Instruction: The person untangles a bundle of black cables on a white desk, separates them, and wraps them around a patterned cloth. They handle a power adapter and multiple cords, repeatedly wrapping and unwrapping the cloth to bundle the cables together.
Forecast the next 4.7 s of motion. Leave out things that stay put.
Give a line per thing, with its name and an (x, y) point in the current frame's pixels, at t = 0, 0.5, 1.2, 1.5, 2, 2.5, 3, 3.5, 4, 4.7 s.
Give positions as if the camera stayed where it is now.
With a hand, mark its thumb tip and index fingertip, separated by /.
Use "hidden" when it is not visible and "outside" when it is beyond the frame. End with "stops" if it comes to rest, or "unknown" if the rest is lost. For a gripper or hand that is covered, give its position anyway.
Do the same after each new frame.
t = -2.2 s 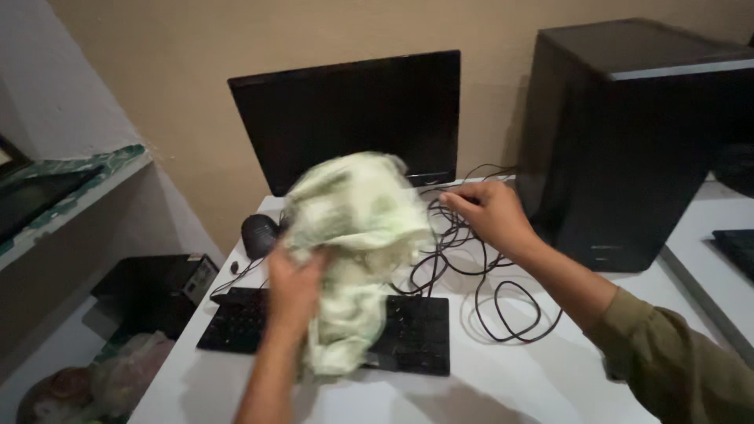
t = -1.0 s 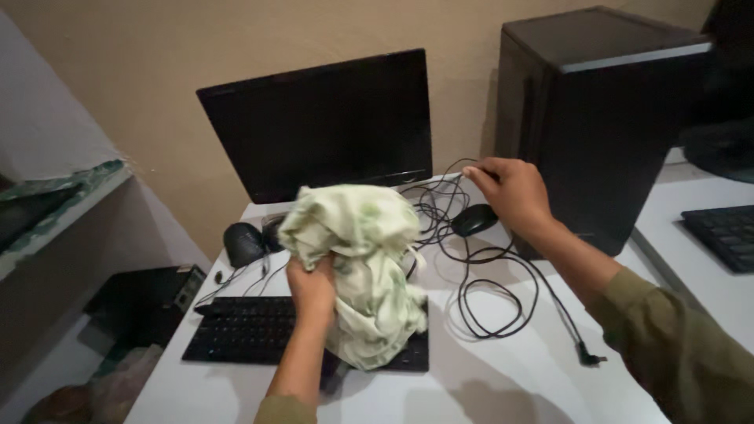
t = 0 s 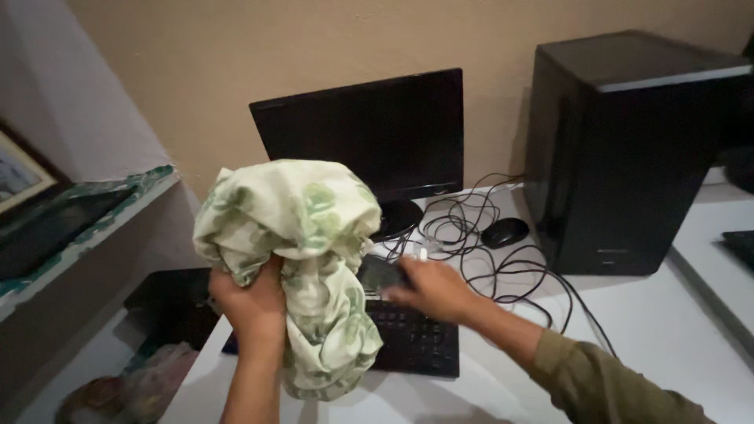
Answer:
green leaf-patterned cloth: (304, 259) (447, 255) (409, 247) (456, 251) (336, 265) (441, 240) (389, 282) (366, 292) (356, 307) (396, 292)
black power adapter with cord: (384, 276) (414, 265) (473, 245) (491, 233) (511, 219) (561, 171) (612, 123) (488, 263) (445, 284) (490, 285)
thin black USB cable: (448, 226) (448, 226) (448, 226) (448, 226) (448, 226) (448, 226) (448, 226) (448, 226) (448, 226) (457, 208)
left hand: (279, 249)/(253, 234) (417, 208)/(388, 200) (403, 206)/(388, 186) (439, 210)/(430, 206) (327, 231)/(313, 219) (426, 212)/(424, 185) (377, 254)/(371, 237) (367, 276)/(358, 247) (356, 291)/(351, 265) (386, 294)/(382, 249)
right hand: (390, 297)/(404, 278) (419, 248)/(416, 238) (438, 199)/(433, 189) (442, 205)/(437, 195) (499, 192)/(482, 198) (505, 192)/(488, 187) (624, 82)/(596, 100) (469, 240)/(480, 246) (434, 270)/(446, 270) (435, 253)/(421, 223)

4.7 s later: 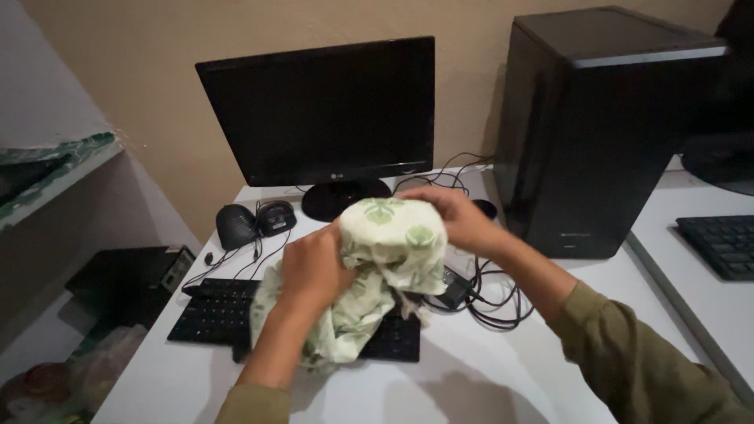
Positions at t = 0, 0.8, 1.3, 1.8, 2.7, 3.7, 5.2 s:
green leaf-patterned cloth: (365, 271) (319, 268) (316, 237) (325, 253) (338, 183) (261, 140) (349, 120)
thin black USB cable: (430, 183) (419, 185) (453, 203) (476, 173) outside outside (353, 35)
left hand: (355, 273)/(351, 226) (312, 229)/(323, 221) (321, 202)/(328, 192) (303, 231)/(284, 211) (301, 139)/(327, 130) (210, 78)/(252, 74) (324, 76)/(326, 74)
right hand: (406, 231)/(392, 198) (434, 191)/(436, 156) (447, 173)/(443, 170) (548, 136)/(542, 133) (367, 154)/(351, 133) outside (368, 106)/(373, 95)

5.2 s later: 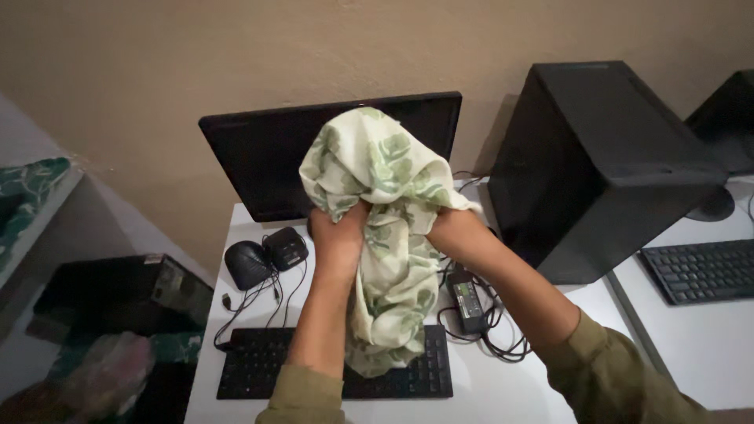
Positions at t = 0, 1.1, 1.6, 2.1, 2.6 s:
green leaf-patterned cloth: (386, 224) (388, 236) (397, 251) (399, 256) (398, 245)
thin black USB cable: (445, 269) hidden hidden (336, 279) (431, 345)
left hand: (367, 191)/(362, 178) (376, 213)/(369, 207) (380, 228)/(377, 220) (386, 234)/(380, 220) (385, 234)/(376, 225)
right hand: (404, 214)/(403, 192) (401, 252)/(402, 230) (415, 244)/(417, 227) (413, 252)/(410, 238) (408, 259)/(406, 240)

